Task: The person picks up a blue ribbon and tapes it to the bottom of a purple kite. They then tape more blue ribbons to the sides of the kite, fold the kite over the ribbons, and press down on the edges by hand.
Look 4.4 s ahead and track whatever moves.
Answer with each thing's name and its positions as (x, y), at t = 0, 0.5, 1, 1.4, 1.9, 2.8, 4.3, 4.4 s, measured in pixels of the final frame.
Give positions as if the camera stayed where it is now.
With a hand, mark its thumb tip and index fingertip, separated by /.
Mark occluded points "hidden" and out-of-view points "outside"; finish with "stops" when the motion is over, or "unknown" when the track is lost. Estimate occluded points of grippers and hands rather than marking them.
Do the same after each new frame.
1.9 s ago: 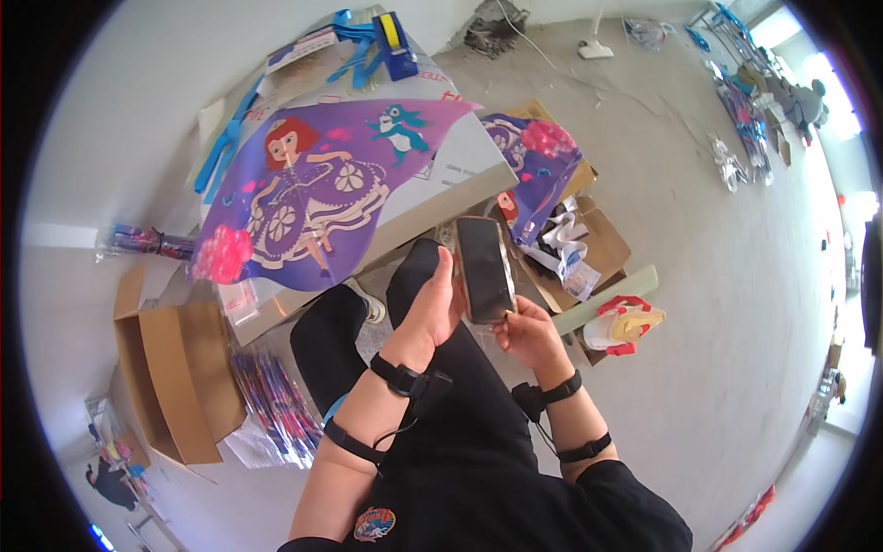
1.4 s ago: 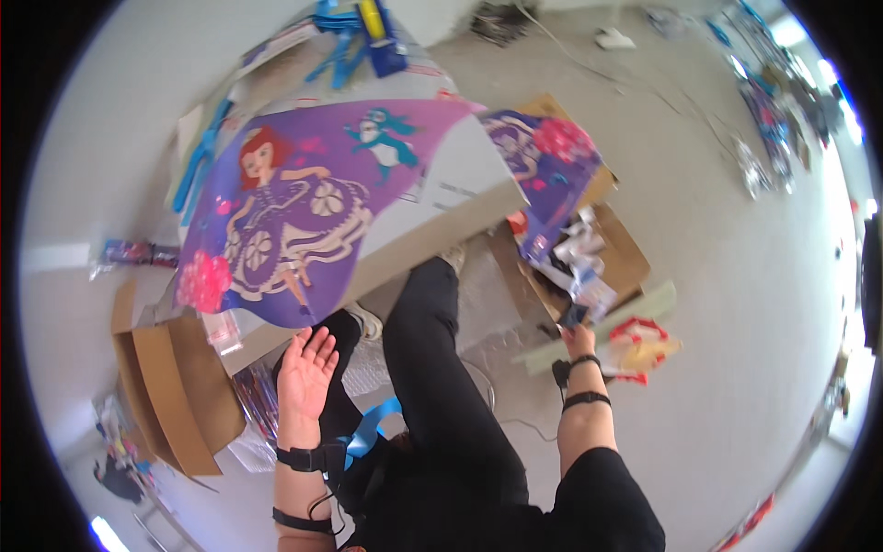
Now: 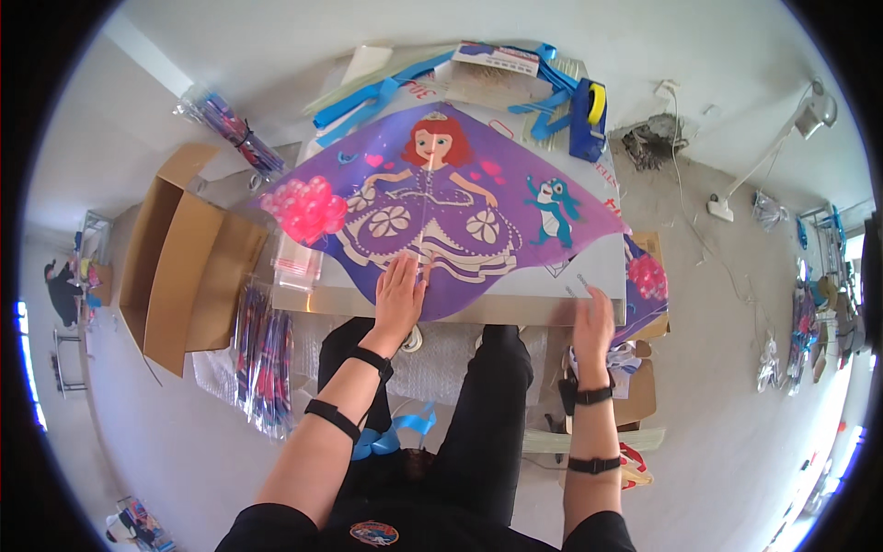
left hand: (424, 286)/(413, 257) (422, 271)/(410, 242) (416, 268)/(403, 240) (412, 267)/(401, 240) (414, 271)/(405, 247) (320, 131)/(319, 129) (322, 116)/(318, 112) (321, 115)/(318, 111)
right hand: (583, 305)/(590, 291) (521, 262)/(541, 231) stops

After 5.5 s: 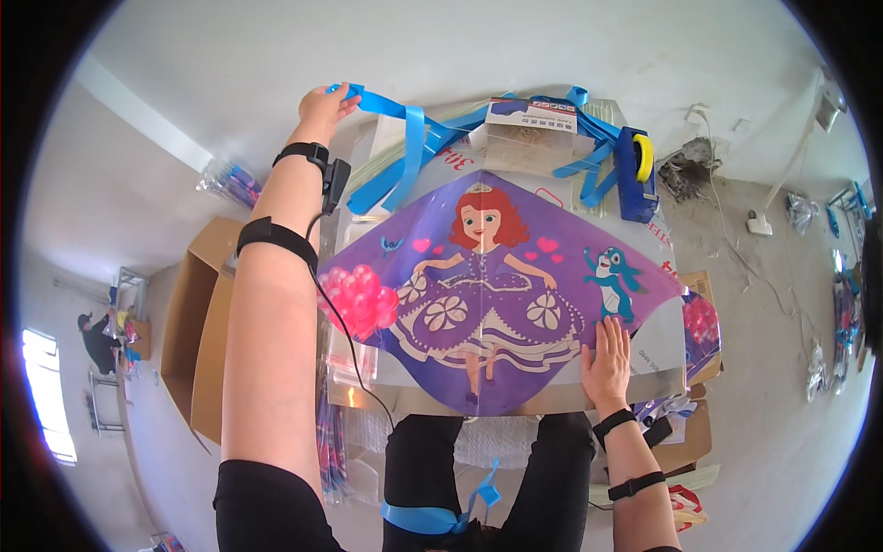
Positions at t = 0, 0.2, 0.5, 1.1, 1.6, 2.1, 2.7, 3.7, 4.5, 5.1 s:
blue ribbon: (408, 119) (396, 104) (371, 98) (320, 63) (393, 417) (496, 548) outside outside (485, 476) (491, 418)
left hand: (345, 82)/(339, 87) (340, 57)/(336, 61) (321, 20)/(322, 24) outside (378, 413)/(352, 399) outside (418, 497)/(415, 479) outside (463, 427)/(464, 396) (499, 410)/(505, 391)

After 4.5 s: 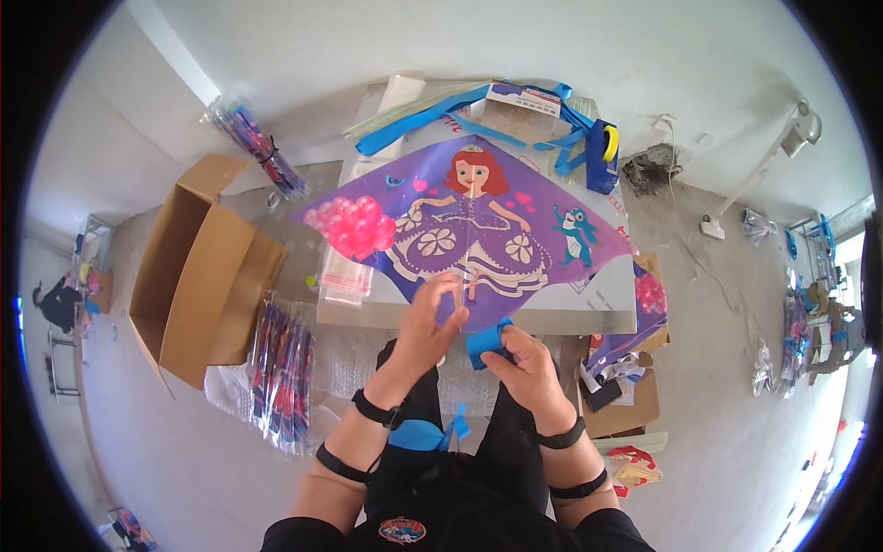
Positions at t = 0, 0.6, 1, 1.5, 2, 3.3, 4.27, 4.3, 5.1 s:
blue ribbon: (486, 344) (479, 311) (431, 127) stops
blue ribbon: (425, 436) (425, 436) (425, 436) (425, 436) (415, 438) (426, 441) (466, 504) (468, 500) (465, 473)
left hand: (463, 306)/(460, 290) (482, 315)/(486, 302) (424, 130)/(427, 136) (404, 317)/(398, 305) (402, 432)/(395, 412) (402, 466)/(414, 419) (449, 434)/(465, 421) (452, 434)/(468, 422) (442, 418)/(460, 415)
right hand: (484, 359)/(484, 348) (501, 302)/(516, 292) (524, 323)/(531, 318) (532, 342)/(535, 336) (542, 396)/(544, 388) (497, 388)/(485, 373) (472, 474)/(454, 473) (471, 476)/(456, 476) (467, 466)/(460, 459)

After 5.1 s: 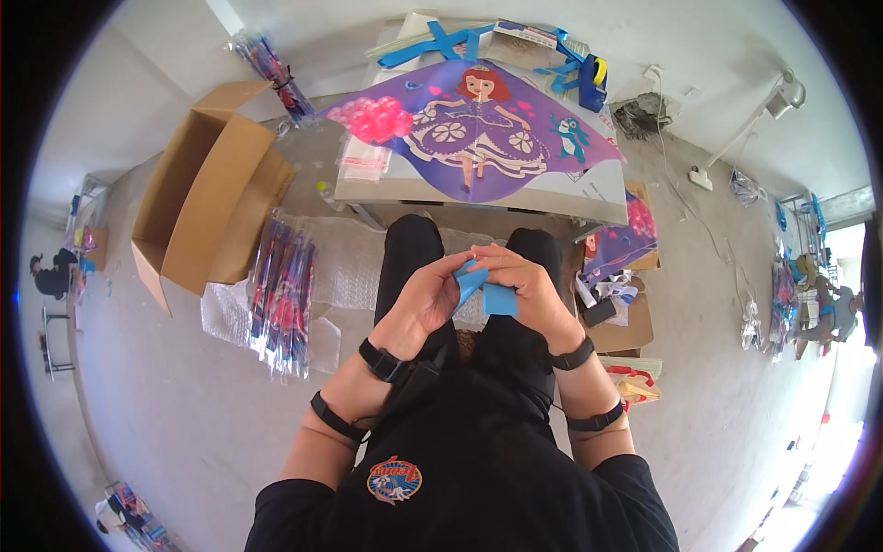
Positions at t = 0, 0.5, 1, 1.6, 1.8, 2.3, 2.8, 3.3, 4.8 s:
blue ribbon: (484, 291) (486, 265) (471, 269) (469, 256) (472, 254) (474, 232) (476, 231) (475, 233) (481, 227)
left hand: (458, 255)/(474, 255) (458, 264)/(461, 244) (446, 224)/(461, 225) (442, 222)/(441, 227) (448, 216)/(443, 221) (457, 228)/(469, 206) (459, 233)/(477, 209) stops
right hand: (485, 293)/(478, 281) (501, 257)/(493, 254) (489, 271)/(482, 265) (491, 234)/(491, 234) (484, 227)/(489, 226) (478, 225)/(494, 225) (477, 226)/(492, 227) (485, 227)/(482, 208) (507, 212)/(509, 199)

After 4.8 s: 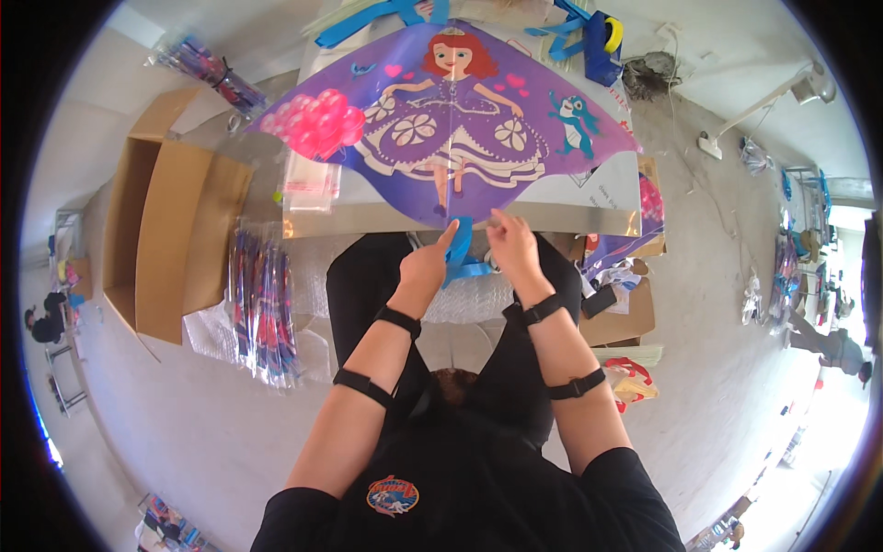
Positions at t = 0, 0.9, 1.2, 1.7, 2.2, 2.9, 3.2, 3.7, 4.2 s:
piece of clear tape: hidden hidden (608, 72) (607, 79) (580, 111) (463, 215) stops
left hand: (434, 260)/(452, 223) (428, 276)/(444, 237) (428, 276)/(445, 237) (427, 278)/(446, 238) (433, 271)/(450, 230) (438, 265)/(451, 223) stops
right hand: (492, 229)/(494, 211) (609, 66)/(608, 70) (610, 63)/(609, 65) (607, 80)/(607, 81) (587, 113)/(584, 112) (465, 218)/(469, 211) (464, 218)/(472, 212) (466, 217)/(475, 211) (467, 210)/(477, 207)

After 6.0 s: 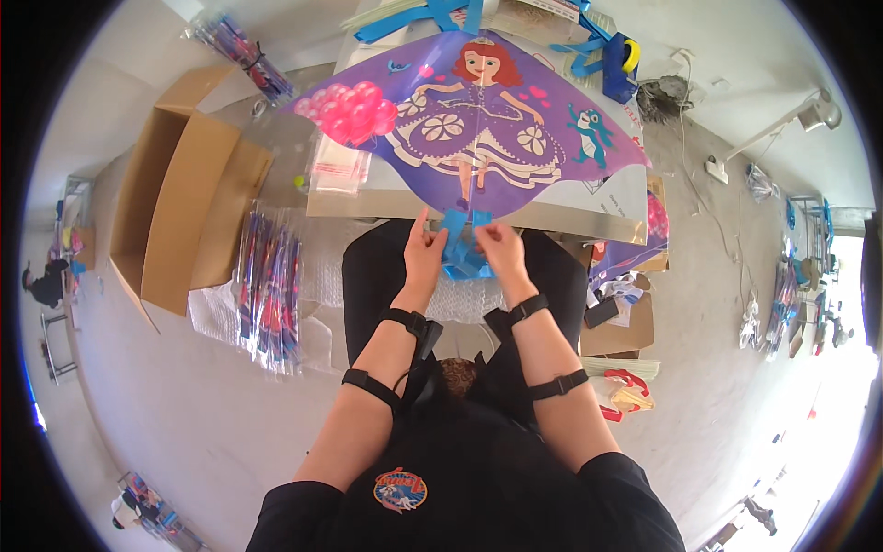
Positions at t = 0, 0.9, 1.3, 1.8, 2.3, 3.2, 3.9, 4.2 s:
left hand: (446, 232)/(428, 211) (435, 244)/(427, 220) (429, 238)/(443, 214) stops
right hand: (477, 227)/(482, 230) (450, 243)/(449, 249) (450, 236)/(450, 241) (452, 233)/(453, 240) (457, 236)/(462, 230) (460, 241)/(459, 215) stops

